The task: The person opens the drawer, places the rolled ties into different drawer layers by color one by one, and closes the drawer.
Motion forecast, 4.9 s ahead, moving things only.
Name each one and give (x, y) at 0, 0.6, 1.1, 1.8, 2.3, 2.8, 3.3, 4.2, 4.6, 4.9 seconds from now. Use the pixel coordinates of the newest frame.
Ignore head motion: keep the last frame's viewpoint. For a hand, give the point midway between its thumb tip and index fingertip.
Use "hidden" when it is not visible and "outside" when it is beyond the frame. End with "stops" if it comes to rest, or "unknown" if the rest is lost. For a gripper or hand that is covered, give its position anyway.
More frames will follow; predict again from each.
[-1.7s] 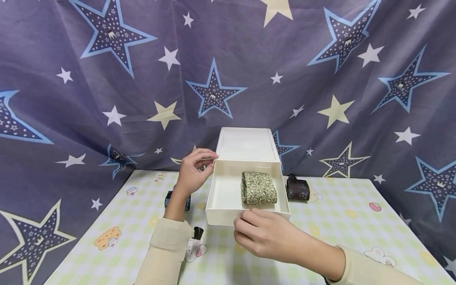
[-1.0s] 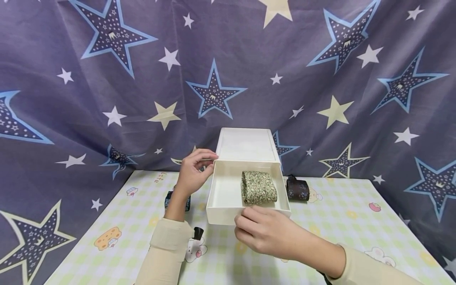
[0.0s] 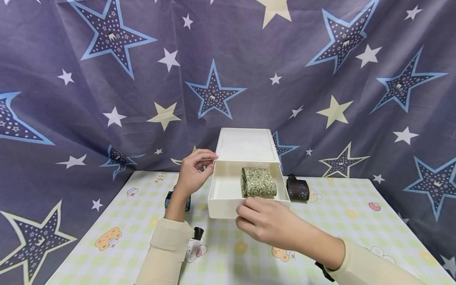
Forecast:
white drawer with red knob: (247, 193) (248, 190) (247, 188) (246, 182) (246, 179) (246, 175) (246, 173) stops
right hand: (236, 218) (236, 212) (236, 207) (236, 198) (238, 193) (237, 187) (236, 185) (235, 180) stops

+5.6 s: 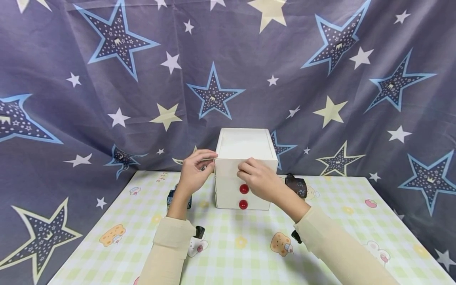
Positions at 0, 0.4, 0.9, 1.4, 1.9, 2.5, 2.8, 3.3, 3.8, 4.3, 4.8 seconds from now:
right hand: (235, 173) (233, 182) (233, 189) (234, 191) stops

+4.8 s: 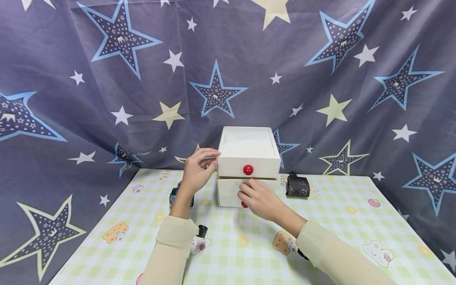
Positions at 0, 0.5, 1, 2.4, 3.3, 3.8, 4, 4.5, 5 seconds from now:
right hand: (236, 193) (236, 195) (234, 198) (234, 203) (235, 206) (235, 209) (235, 210) (235, 213) (236, 215)

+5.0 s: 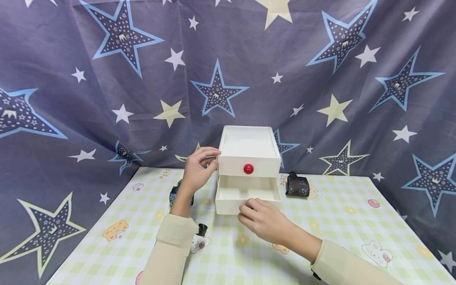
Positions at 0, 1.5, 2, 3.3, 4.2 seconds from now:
right hand: (236, 214) (237, 222) (236, 226) (236, 233) (237, 230)

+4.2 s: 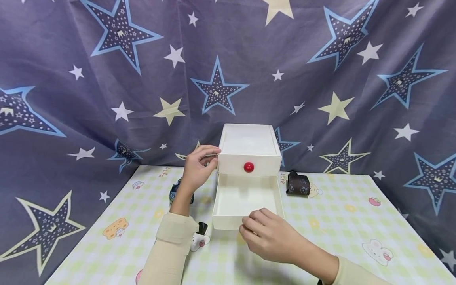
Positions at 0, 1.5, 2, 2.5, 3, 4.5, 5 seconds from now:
right hand: (237, 229) (284, 178) (286, 178) (284, 180) (286, 183) (288, 183) (295, 178)

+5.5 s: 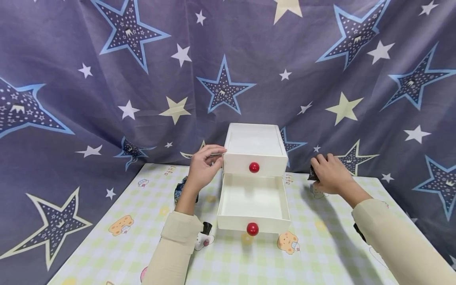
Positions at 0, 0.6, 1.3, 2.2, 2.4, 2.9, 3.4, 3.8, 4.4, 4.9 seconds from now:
dark brown rolled tie: (313, 173) (312, 167) (307, 174) (291, 183) (288, 182) (287, 180) (286, 179) (279, 182) (264, 188) (260, 191)
right hand: (308, 175) (307, 169) (301, 174) (288, 182) (285, 181) (285, 177) (283, 177) (276, 179) (261, 186) (256, 191)

